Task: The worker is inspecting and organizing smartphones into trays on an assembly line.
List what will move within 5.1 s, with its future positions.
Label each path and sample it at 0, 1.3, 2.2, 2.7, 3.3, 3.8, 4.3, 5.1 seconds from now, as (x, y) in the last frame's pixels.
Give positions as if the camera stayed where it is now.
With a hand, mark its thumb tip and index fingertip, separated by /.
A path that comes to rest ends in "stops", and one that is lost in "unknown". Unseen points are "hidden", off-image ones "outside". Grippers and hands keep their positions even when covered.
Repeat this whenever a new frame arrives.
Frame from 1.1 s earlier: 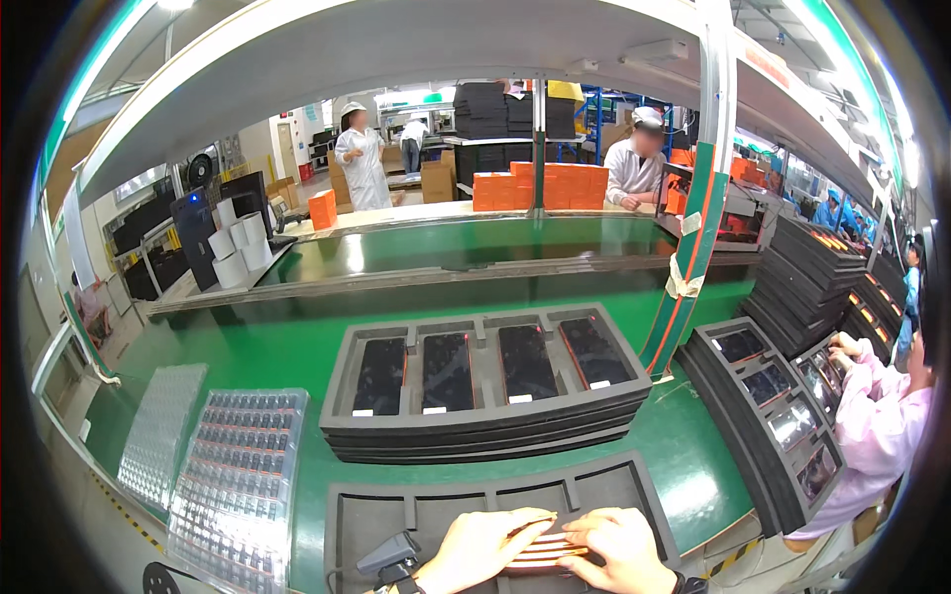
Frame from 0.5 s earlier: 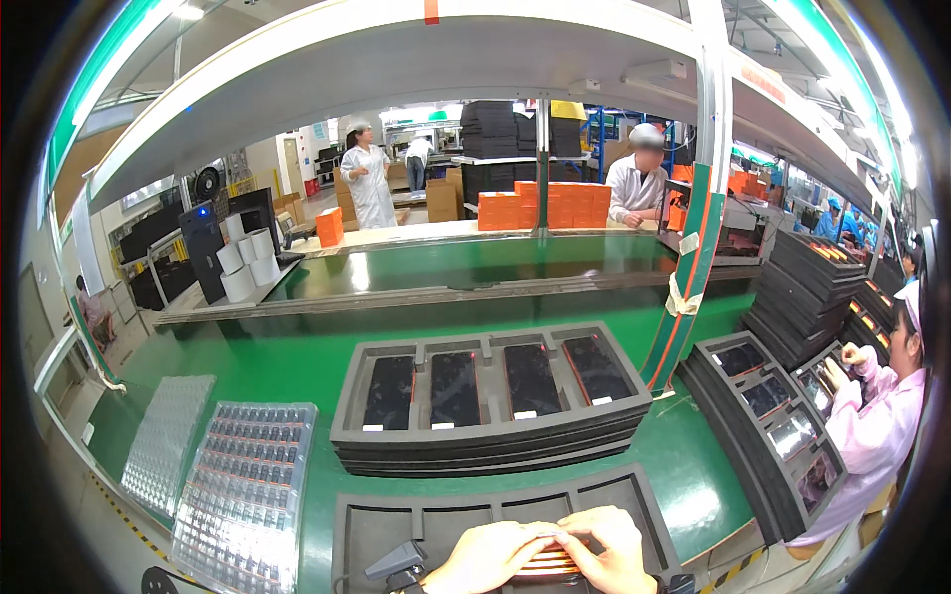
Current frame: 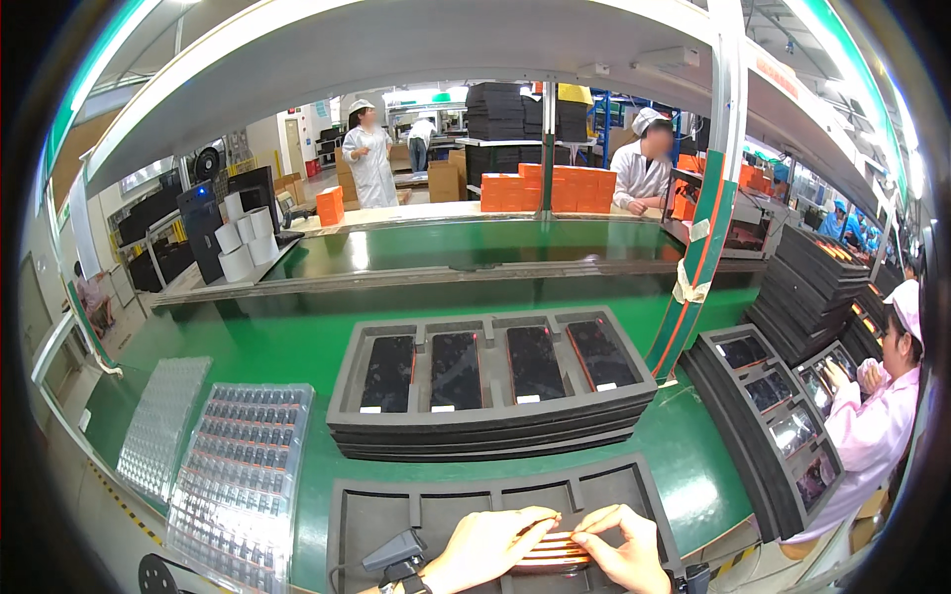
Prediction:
left hand: (546, 527)/(552, 515) (554, 529)/(559, 520) (545, 538)/(562, 520) (545, 543)/(561, 523) (557, 541)/(561, 530) (560, 544)/(561, 529) (551, 538)/(556, 530) (527, 572)/(531, 521)
right hand: (583, 534)/(592, 532) (568, 532)/(574, 522) (589, 543)/(602, 526) (577, 560)/(586, 556) (578, 540)/(584, 522) (580, 533)/(584, 534) (583, 553)/(590, 547) (572, 579)/(579, 562)

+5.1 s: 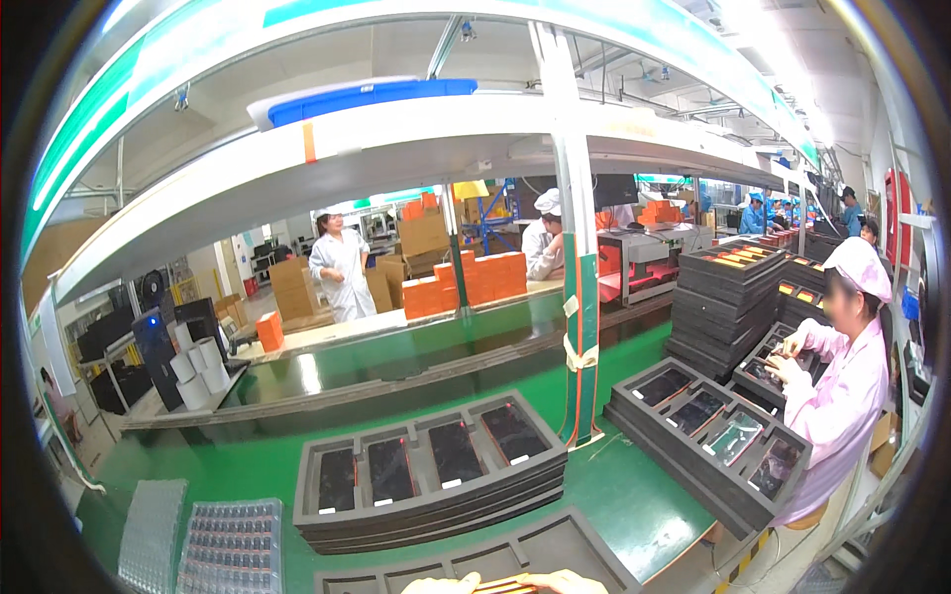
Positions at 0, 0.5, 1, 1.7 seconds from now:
stack of orange-edged smartphones: (502, 587) (462, 551) hidden hidden
left hand: outside/(482, 578) outside/(460, 580) outside outside
right hand: outside outside/(499, 569) outside/(502, 581) outside/(503, 578)

